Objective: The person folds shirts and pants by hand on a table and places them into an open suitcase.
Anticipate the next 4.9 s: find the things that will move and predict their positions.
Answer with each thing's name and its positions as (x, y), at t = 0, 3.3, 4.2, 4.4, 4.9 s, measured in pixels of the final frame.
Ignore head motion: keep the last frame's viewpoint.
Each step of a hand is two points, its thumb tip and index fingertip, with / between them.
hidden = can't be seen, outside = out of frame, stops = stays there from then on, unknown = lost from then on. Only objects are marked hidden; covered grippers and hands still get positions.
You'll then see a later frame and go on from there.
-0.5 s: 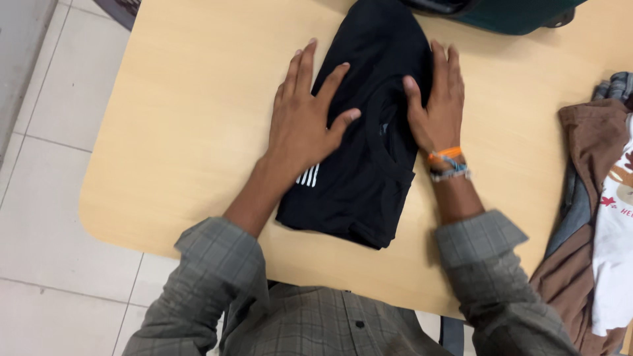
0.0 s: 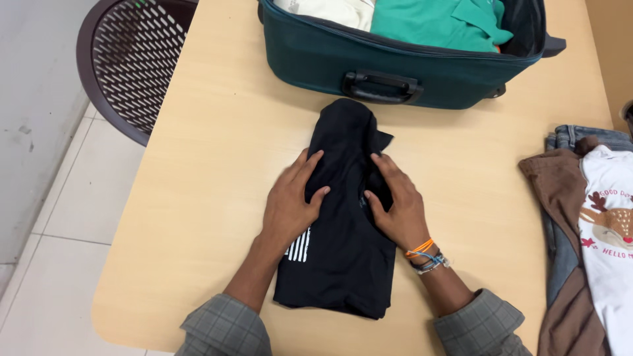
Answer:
black T-shirt with white stripes: (341, 213) (349, 6) outside (347, 8) (350, 10)
left hand: (327, 188)/(321, 150) (338, 58)/outside (341, 52)/outside (334, 55)/(351, 3) (363, 43)/outside

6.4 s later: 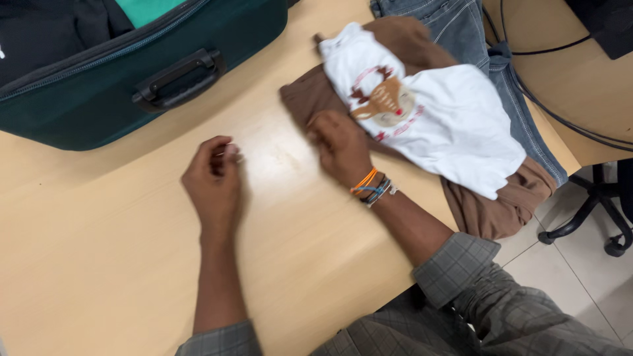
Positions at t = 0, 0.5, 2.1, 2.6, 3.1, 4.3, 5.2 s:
white long-sleeve reindeer shirt: (425, 114) (424, 141) (229, 206) (243, 205) (255, 201) (234, 196) (206, 181)
brown pants: (435, 163) (380, 158) (461, 113) (397, 143) stops
left hand: (232, 148)/(230, 141) (282, 170)/(264, 135) (139, 206)/(149, 185) (166, 199)/(148, 176) (176, 208)/(163, 189) (93, 222)/(103, 196) (45, 231)/(32, 219)
right hand: (319, 138)/(316, 133) (334, 130)/(345, 105) (439, 80)/(437, 62) (261, 190)/(253, 149) (239, 201)/(233, 201) (246, 185)/(251, 179) (267, 130)/(257, 122)

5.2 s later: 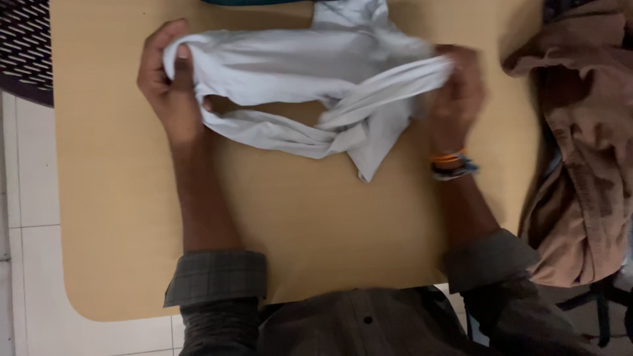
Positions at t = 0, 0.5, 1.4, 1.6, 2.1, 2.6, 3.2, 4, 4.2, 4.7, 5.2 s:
white long-sleeve reindeer shirt: (312, 84) (315, 109) (329, 118) (332, 95) (496, 147) (389, 163) (347, 161) (347, 142) (338, 145) (342, 141) (325, 151)
left hand: (183, 42)/(177, 21) (140, 79)/(127, 28) (246, 103)/(228, 49) (216, 114)/(190, 60) (360, 170)/(360, 98) (268, 90)/(245, 60) (265, 60)/(261, 49) (247, 80)/(224, 64) (233, 99)/(210, 95) (330, 123)/(316, 78) (348, 106)/(343, 66)
right hand: (444, 66)/(441, 51) (588, 82)/(564, 79) (405, 88)/(415, 79) (456, 60)/(471, 51) outside (511, 67)/(530, 66) (420, 55)/(435, 51) (470, 94)/(482, 93) (444, 162)/(465, 155) (502, 125)/(518, 110) (409, 204)/(420, 164)

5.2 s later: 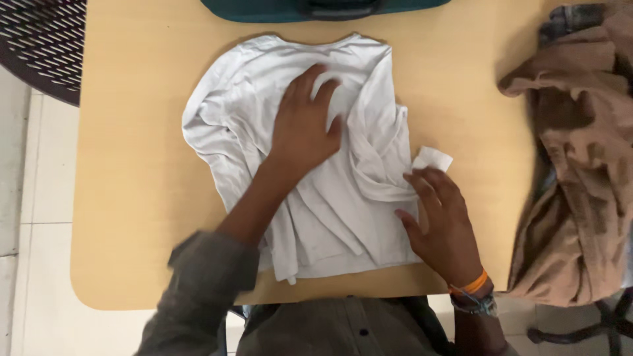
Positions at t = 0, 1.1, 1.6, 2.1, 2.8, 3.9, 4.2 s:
white long-sleeve reindeer shirt: (316, 163) (313, 154) (309, 158) (324, 154) (324, 147) (307, 144) (307, 147)
left hand: (339, 121)/(334, 84) (274, 102)/(257, 78) (208, 111)/(191, 112) (233, 56)/(223, 35) (271, 202)/(245, 186) (303, 258)/(298, 236) (303, 277)/(311, 253)
right hand: (397, 214)/(406, 176) (368, 230)/(376, 217) (261, 291)/(247, 273) (298, 280)/(291, 264) (416, 194)/(438, 187) (365, 238)/(361, 225) (391, 236)/(366, 221)

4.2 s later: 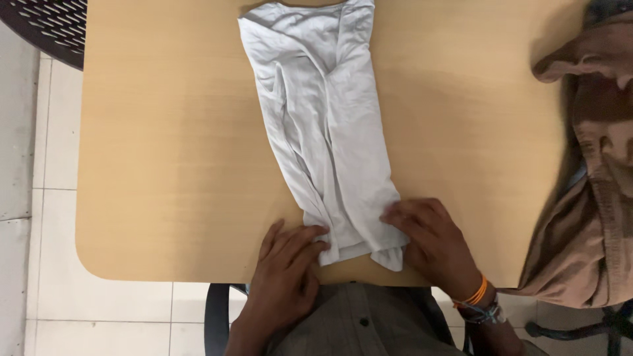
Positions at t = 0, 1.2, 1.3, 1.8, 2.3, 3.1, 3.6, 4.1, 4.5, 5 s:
white long-sleeve reindeer shirt: (328, 133) (333, 148) (331, 152) (332, 152) (335, 152) (325, 114) (367, 116) (361, 136) (391, 101) outside
left hand: (315, 269)/(325, 245) (306, 196)/(287, 171) (301, 193)/(285, 171) (297, 217)/(290, 198) (301, 221)/(301, 201) (298, 112)/(273, 74) (334, 116)/(319, 81) (318, 139)/(324, 103) (339, 98)/(329, 81) outside
right hand: (409, 234)/(384, 216) (393, 181)/(399, 163) (392, 178)/(397, 164) (377, 220)/(392, 175) (390, 214)/(387, 185) (340, 142)/(341, 97) (360, 147)/(417, 95) (368, 188)/(366, 140) (442, 98)/(448, 57) outside

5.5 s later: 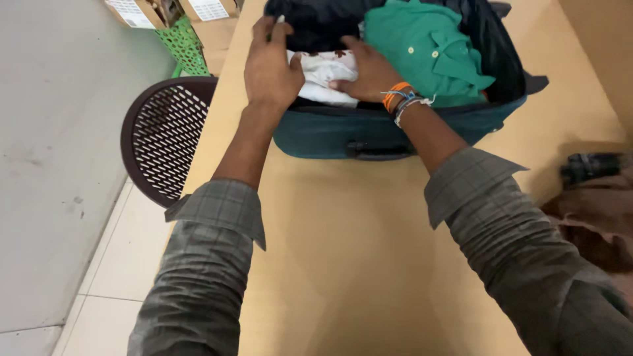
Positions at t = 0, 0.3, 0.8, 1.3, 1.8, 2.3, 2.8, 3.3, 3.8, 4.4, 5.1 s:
white long-sleeve reindeer shirt: (322, 77) (313, 77) (313, 77) (316, 113) stops
brown pants: (596, 220) (596, 220) (596, 220) (596, 220) (596, 220) (596, 220) (596, 220) (596, 220) (596, 220) (596, 220) outside
left hand: (297, 54)/(288, 26) (317, 77)/(308, 47) (318, 93)/(313, 65) (298, 59)/(283, 46) (332, 194)/(323, 177) (342, 205)/(339, 192) (343, 206)/(342, 195) (339, 210)/(341, 199) (339, 213)/(341, 200) (340, 206)/(347, 197) (363, 211)/(365, 205)
right hand: (333, 75)/(345, 29) (320, 91)/(316, 57) (319, 103)/(315, 74) (335, 87)/(340, 74) (359, 193)/(371, 146) (358, 214)/(374, 183) (358, 215)/(371, 190) (356, 218)/(366, 195) (355, 220)/(366, 199) (399, 244)/(408, 220) (461, 268)/(469, 252)

